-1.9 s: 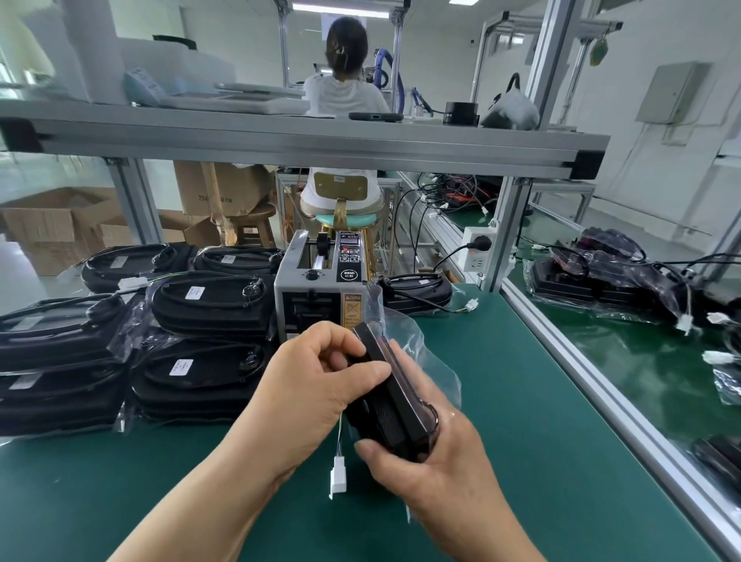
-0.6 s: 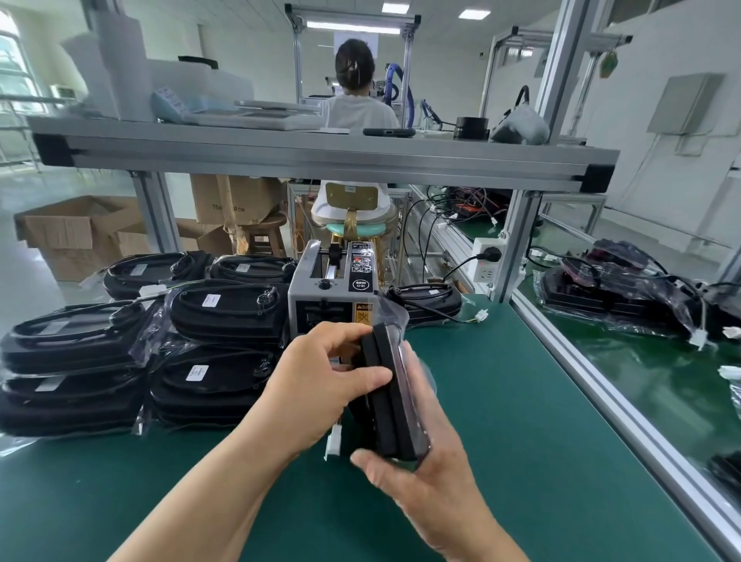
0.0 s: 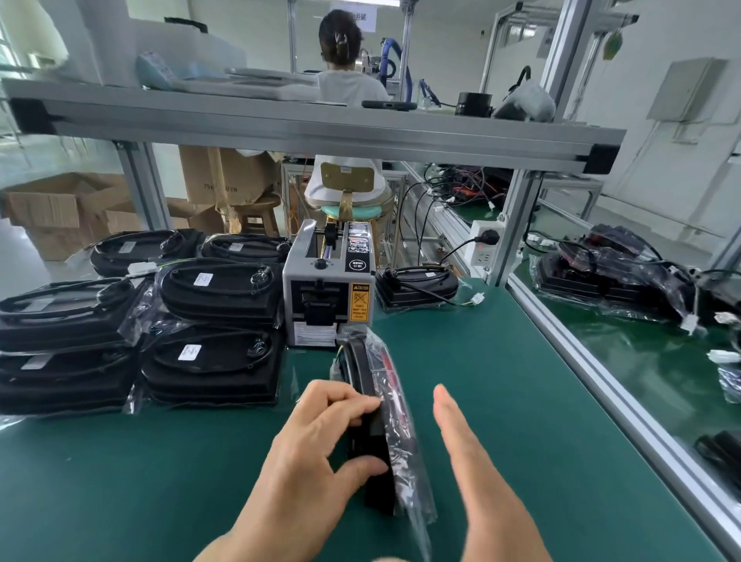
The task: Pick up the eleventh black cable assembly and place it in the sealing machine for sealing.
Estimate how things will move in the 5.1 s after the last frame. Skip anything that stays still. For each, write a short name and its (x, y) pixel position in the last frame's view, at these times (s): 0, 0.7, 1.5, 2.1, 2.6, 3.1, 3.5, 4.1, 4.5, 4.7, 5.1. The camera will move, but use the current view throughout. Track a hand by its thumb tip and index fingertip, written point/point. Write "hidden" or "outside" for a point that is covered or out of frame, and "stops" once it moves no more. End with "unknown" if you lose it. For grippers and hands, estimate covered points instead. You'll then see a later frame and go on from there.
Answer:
black cable assembly in clear plastic: (374, 426) (380, 421) (392, 410) (386, 412) (386, 415) (381, 423) stops
left hand: (384, 472)/(387, 405) (389, 472)/(385, 415) (310, 302)/(311, 309) (317, 298)/(314, 299) (401, 385)/(387, 393) (392, 407)/(383, 409) (392, 407)/(386, 411) (396, 411)/(384, 412) (396, 409)/(383, 413) (397, 409)/(382, 412) (394, 389)/(387, 378)
right hand: (387, 533)/(424, 397) (446, 441)/(419, 414) (413, 440)/(432, 387) (400, 452)/(422, 388) (395, 455)/(409, 390) (727, 350)/(688, 315) (395, 448)/(399, 387) (391, 454)/(398, 393) stops

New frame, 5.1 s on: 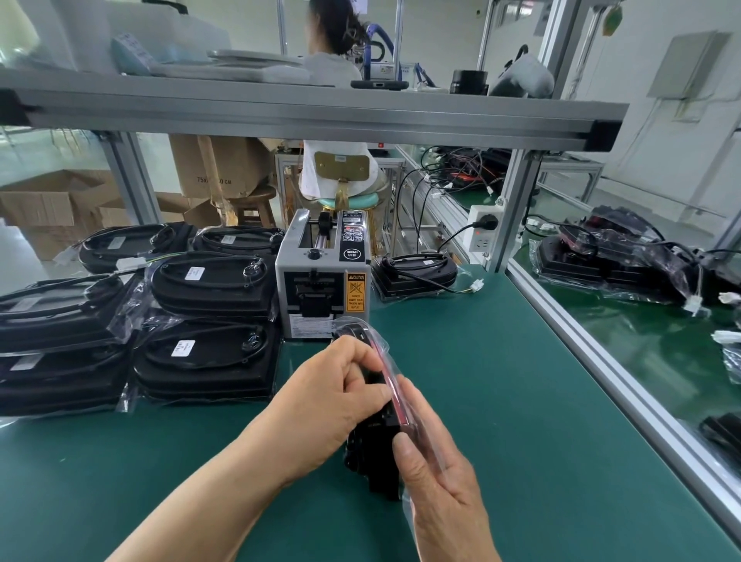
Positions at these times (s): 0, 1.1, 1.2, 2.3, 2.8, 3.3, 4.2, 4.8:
left hand: (392, 381)/(385, 370) (388, 376)/(385, 364) (391, 382)/(389, 364) (393, 386)/(388, 353) (404, 385)/(391, 351) (407, 385)/(387, 350) (392, 417)/(388, 351) (401, 412)/(393, 347)
right hand: (389, 446)/(396, 383) (388, 447)/(395, 383) (391, 446)/(398, 384) (388, 445)/(390, 385) (395, 432)/(401, 384) (397, 432)/(403, 385) (425, 424)/(396, 373) (341, 301)/(357, 305)

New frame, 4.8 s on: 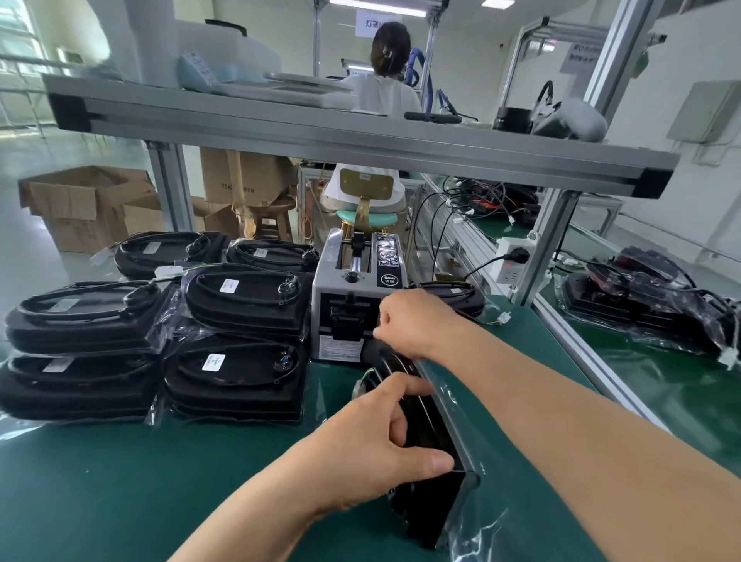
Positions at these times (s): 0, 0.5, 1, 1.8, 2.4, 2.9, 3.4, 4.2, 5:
left hand: (453, 461)/(439, 385) (447, 472)/(410, 417) (343, 316)/(347, 325) (354, 315)/(349, 317) (407, 362)/(396, 366) (399, 363)/(390, 371) (396, 367)/(387, 370) (395, 350)/(387, 353) (399, 355)/(389, 357)
right hand: (377, 328)/(393, 334) (389, 373)/(414, 377) (393, 387)/(422, 394) (401, 385)/(422, 393) (397, 397)/(408, 396) (390, 396)/(404, 396) (390, 396)/(404, 399) (391, 394)/(408, 396) (392, 394)/(411, 405)

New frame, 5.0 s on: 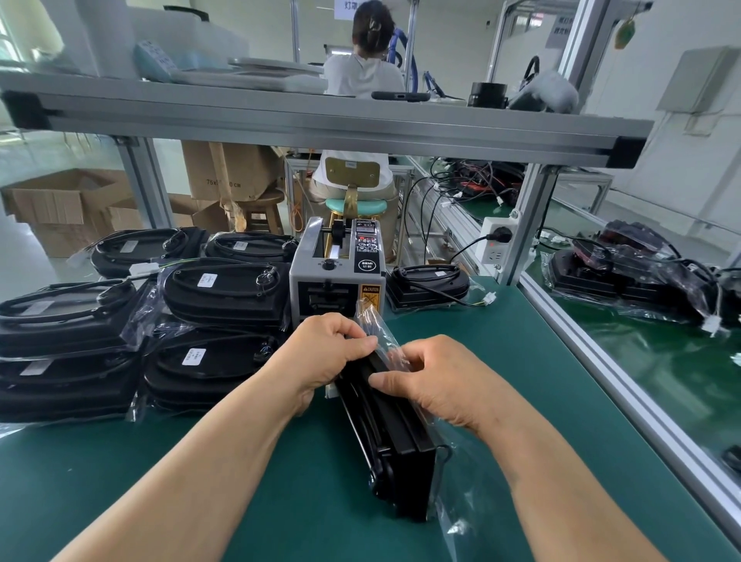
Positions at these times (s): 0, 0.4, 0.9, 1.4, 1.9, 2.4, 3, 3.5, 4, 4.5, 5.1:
black cable assembly in clear plastic: (388, 431) (390, 427) (393, 430) (391, 429) (392, 430) (397, 430) (408, 438) (327, 439) (208, 342) (207, 221) (238, 249)
left hand: (376, 339)/(366, 341) (376, 348)/(366, 335) (372, 339)/(371, 338) (388, 344)/(371, 336) (382, 341)/(372, 341) (373, 348)/(370, 340) (344, 418)/(326, 346) (186, 430)/(210, 390) (30, 294)/(82, 291) (89, 160)/(106, 174) (142, 187)/(169, 215)
right hand: (366, 377)/(388, 386) (369, 374)/(386, 382) (369, 376)/(388, 385) (373, 375)/(392, 384) (371, 376)/(387, 384) (370, 376)/(387, 385) (383, 397)/(342, 361) (356, 347)/(312, 360) (199, 363)/(236, 299) (222, 210)/(237, 200) (263, 242)/(271, 220)

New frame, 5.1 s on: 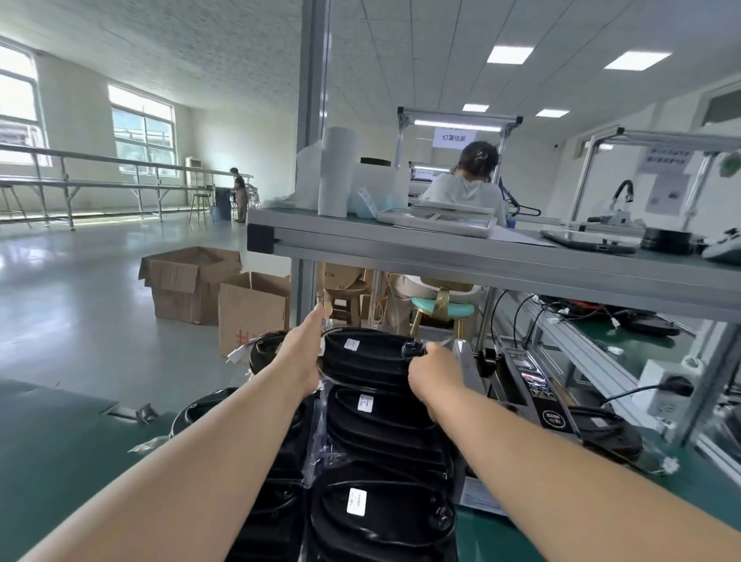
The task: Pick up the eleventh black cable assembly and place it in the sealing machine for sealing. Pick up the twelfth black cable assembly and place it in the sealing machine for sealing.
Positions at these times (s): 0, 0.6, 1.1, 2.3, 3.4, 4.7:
black cable assembly in clear plastic: (368, 357) (365, 359) (346, 349) stops
black cable assembly in clear plastic: (604, 433) (604, 433) (604, 433) (603, 436) outside outside
left hand: (324, 303)/(332, 327) (330, 311)/(338, 337) (480, 507)/(495, 485) (611, 473)/(583, 409) outside/(715, 518) outside
right hand: (426, 369)/(427, 342) (422, 381)/(428, 348) outside/(562, 507) (716, 534)/(720, 508) outside/(707, 536) outside

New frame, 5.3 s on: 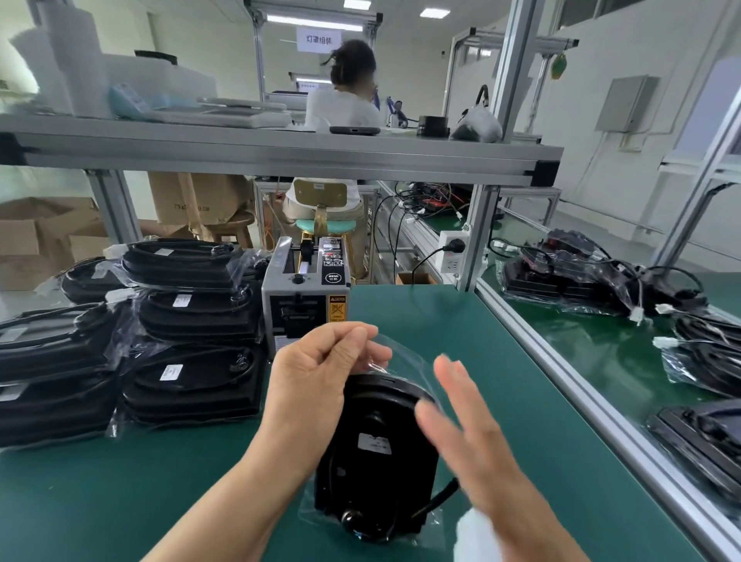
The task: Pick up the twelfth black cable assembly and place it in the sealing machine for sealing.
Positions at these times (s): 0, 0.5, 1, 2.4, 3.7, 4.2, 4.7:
black cable assembly in clear plastic: (376, 454) (378, 446) (379, 435) (392, 403) (365, 424) stops
left hand: (361, 331)/(382, 330) (367, 332)/(384, 329) (376, 320)/(382, 321) (298, 311)/(297, 317) (356, 390)/(352, 398) (357, 390)/(351, 400) (346, 384)/(328, 362)
right hand: (405, 438)/(413, 389) (367, 465)/(386, 352) (370, 440)/(371, 341) (370, 420)/(389, 350) (355, 446)/(359, 367) (350, 447)/(357, 367) (347, 447)/(357, 368)

